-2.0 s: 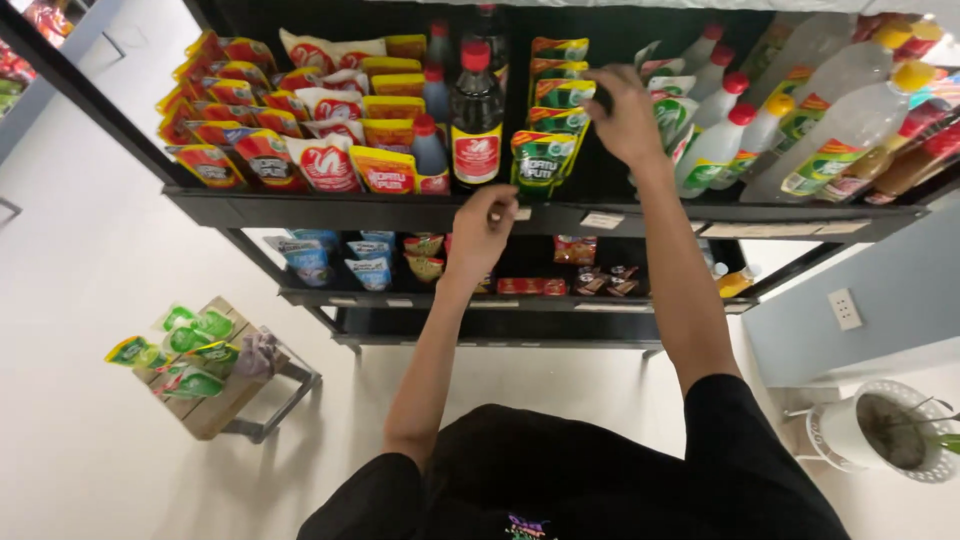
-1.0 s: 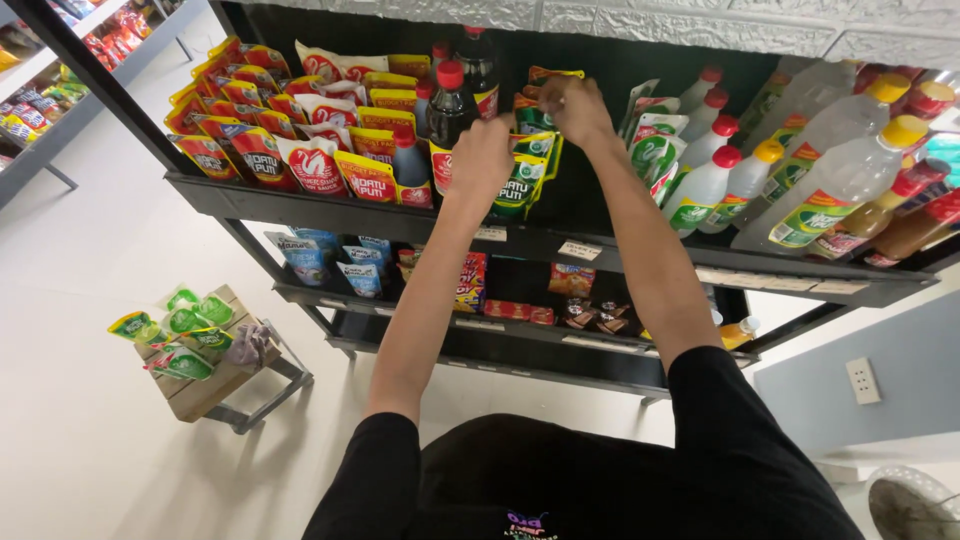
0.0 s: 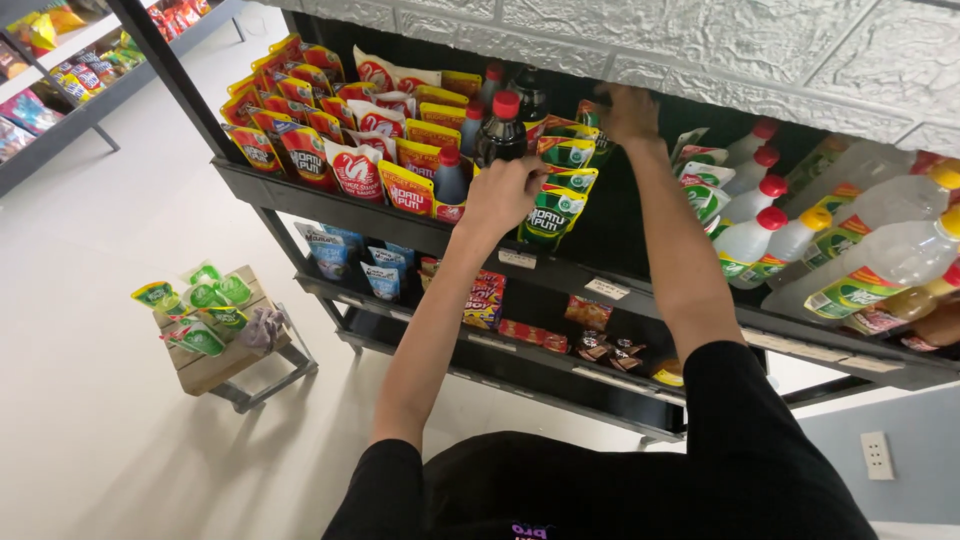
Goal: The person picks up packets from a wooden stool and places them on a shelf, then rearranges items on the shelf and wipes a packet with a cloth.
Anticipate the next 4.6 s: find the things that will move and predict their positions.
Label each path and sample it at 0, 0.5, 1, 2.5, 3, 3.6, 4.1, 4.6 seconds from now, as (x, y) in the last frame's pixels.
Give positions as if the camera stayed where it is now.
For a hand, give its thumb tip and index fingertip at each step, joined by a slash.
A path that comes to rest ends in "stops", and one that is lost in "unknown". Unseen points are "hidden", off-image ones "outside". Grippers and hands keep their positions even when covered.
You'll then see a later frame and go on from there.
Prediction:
green and yellow Datu Puti pouch: (154, 295) (154, 295) (154, 295) (154, 295) (154, 295) (154, 295) (154, 295) (157, 342)
green and yellow Datu Puti pouch: (225, 320) (225, 320) (225, 320) (225, 320) (225, 320) (225, 320) (225, 320) (245, 376)
left hand: (538, 180)/(543, 174) (535, 184)/(538, 177) (663, 257)/(667, 244) (668, 331)/(676, 307) (398, 463)/(385, 431) (137, 466)/(124, 445) (134, 446)/(128, 435) (206, 368)/(208, 362)
right hand: (592, 111)/(593, 99) (582, 116)/(583, 104) (705, 229)/(702, 204) (737, 272)/(738, 265) unknown

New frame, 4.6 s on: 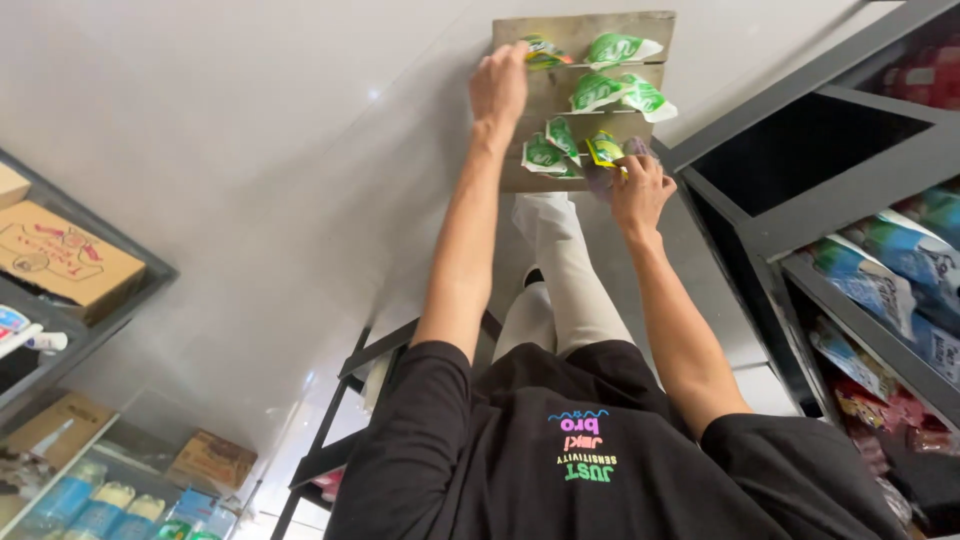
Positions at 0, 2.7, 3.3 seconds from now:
green and yellow Datu Puti pouch: (543, 54) outside outside
green and yellow Datu Puti pouch: (605, 150) outside outside
left hand: (518, 58)/(520, 44) (941, 533)/outside outside
right hand: (615, 170)/(618, 161) outside outside

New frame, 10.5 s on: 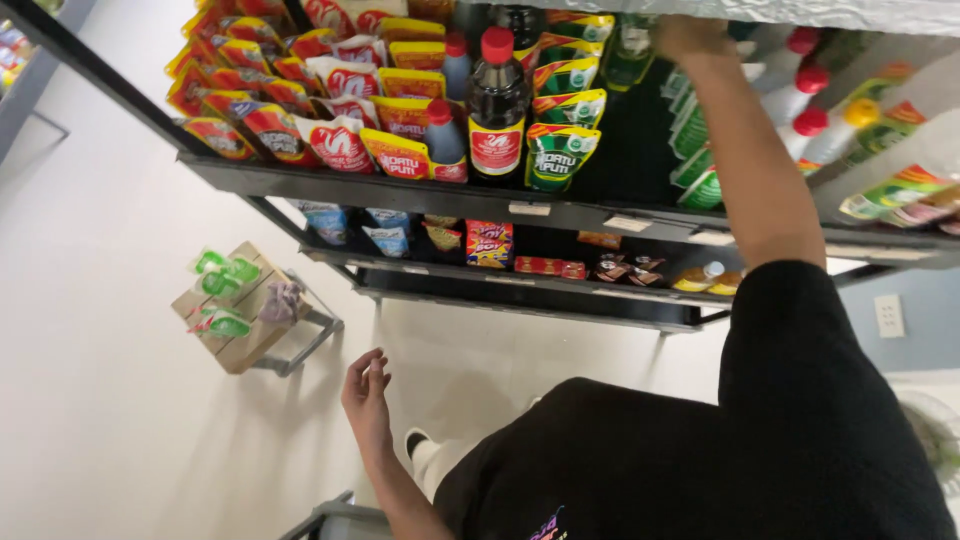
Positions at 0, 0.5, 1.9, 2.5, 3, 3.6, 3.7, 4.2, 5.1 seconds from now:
green and yellow Datu Puti pouch: (630, 51) (640, 32) hidden hidden hidden hidden hidden hidden hidden
green and white Silver Swan pouch: (226, 326) (226, 326) (226, 326) (194, 390) (203, 386) (377, 428) (425, 430) (636, 455) (597, 360)
bunch of green and white Silver Swan pouches: (218, 316) (218, 316) (218, 316) (189, 382) (195, 377) (367, 411) (417, 414) (611, 422) (588, 337)
left hand: (373, 362)/(376, 351) (322, 358)/(328, 346) (159, 443)/(118, 432) (228, 414)/(230, 399) (240, 404)/(247, 397) (357, 420)/(367, 403) (397, 424)/(413, 403) (601, 433)/(635, 411) (598, 364)/(599, 341)
right hand: (653, 25)/outside (580, 316)/(578, 306) (222, 394)/(228, 392) outside outside/(353, 539) (363, 424)/(404, 395) (410, 423)/(443, 400) (590, 441)/(615, 428) (590, 390)/(642, 330)

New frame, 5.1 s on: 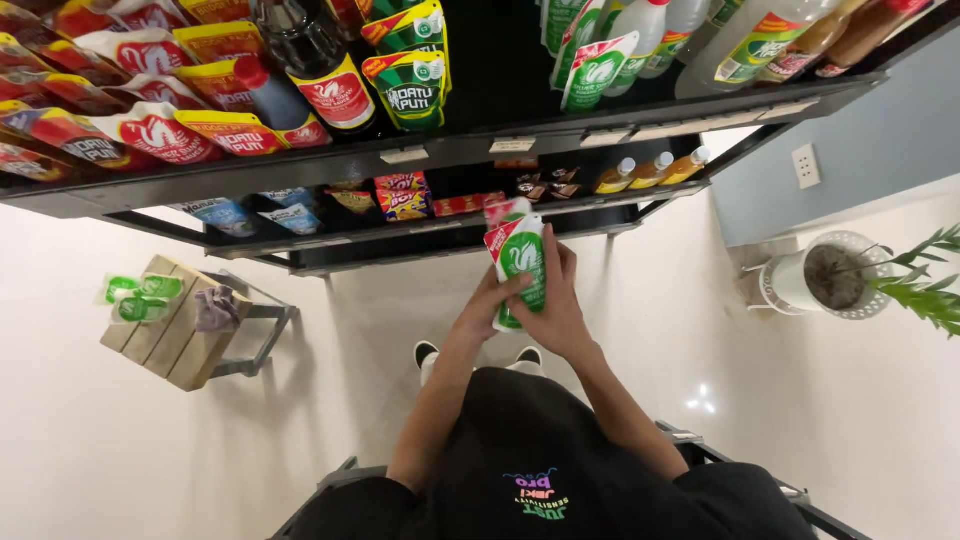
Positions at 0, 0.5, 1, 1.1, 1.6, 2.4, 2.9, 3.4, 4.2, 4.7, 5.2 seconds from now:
green and white Silver Swan pouch: (522, 270) (553, 282) (567, 291) (568, 292) (539, 285) (420, 299) (397, 299) (427, 313) (461, 312) (507, 161) outside
bunch of green and white Silver Swan pouches: (507, 247) (539, 260) (552, 267) (552, 270) (521, 271) (401, 300) (376, 300) (404, 303) (437, 300) (387, 278) (305, 294)
left hand: (523, 274)/(524, 253) (552, 287)/(547, 256) (566, 292)/(559, 261) (567, 291)/(560, 261) (535, 289)/(532, 262) (429, 281)/(435, 254) (387, 293)/(399, 262) (431, 298)/(445, 283) (449, 310)/(461, 282) (395, 266)/(410, 255) (312, 289)/(323, 264)
right hand: (516, 298)/(556, 228) (544, 315)/(590, 246) (559, 324)/(605, 255) (558, 323)/(605, 256) (533, 322)/(543, 272) (415, 313)/(421, 261) (405, 286)/(414, 236) (422, 321)/(446, 262) (452, 312)/(473, 267) (512, 152)/(538, 106) outside

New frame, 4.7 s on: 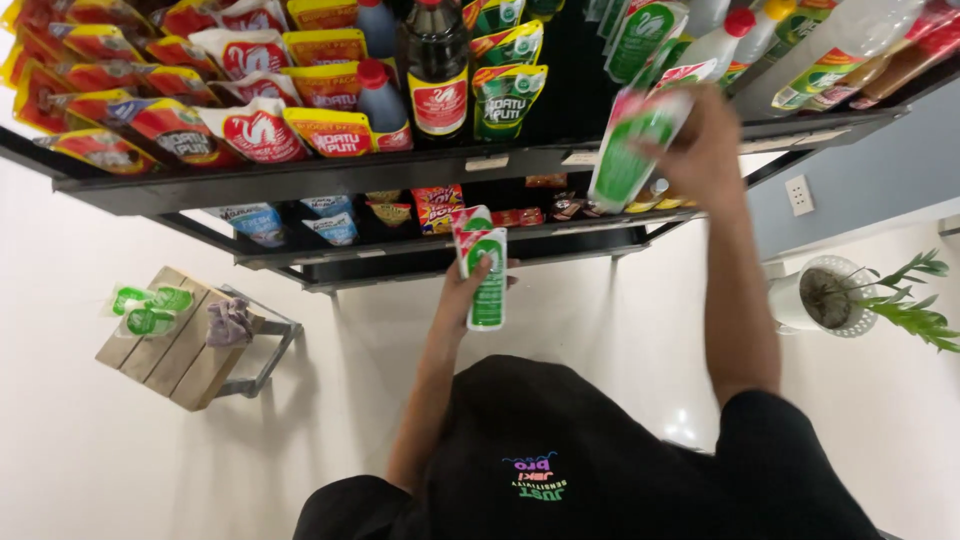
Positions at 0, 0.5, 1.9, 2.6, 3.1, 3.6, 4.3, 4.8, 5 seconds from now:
green and white Silver Swan pouch: (634, 147) outside hidden hidden hidden hidden hidden hidden hidden
bunch of green and white Silver Swan pouches: (483, 270) (412, 283) (356, 303) (190, 441) (252, 402) (300, 314) (408, 274) (427, 315) (419, 302)
purple-grey cloth: (228, 321) (228, 321) (228, 321) (370, 272) (305, 337) (425, 233) (476, 252) (517, 199) (531, 282)
left hand: (489, 258)/(495, 250) (418, 279)/(418, 257) (313, 307)/(361, 270) (158, 456)/(191, 414) (202, 396)/(239, 366) (296, 314)/(298, 298) (368, 260)/(422, 241) (384, 281)/(434, 278) (371, 275)/(415, 265)
right hand: (631, 140)/(666, 96) outside (346, 283)/(313, 254) (311, 307)/(288, 293) (160, 382)/(142, 354) (350, 255)/(356, 220) (421, 322)/(417, 286) (446, 235)/(479, 206) (442, 330)/(471, 288)

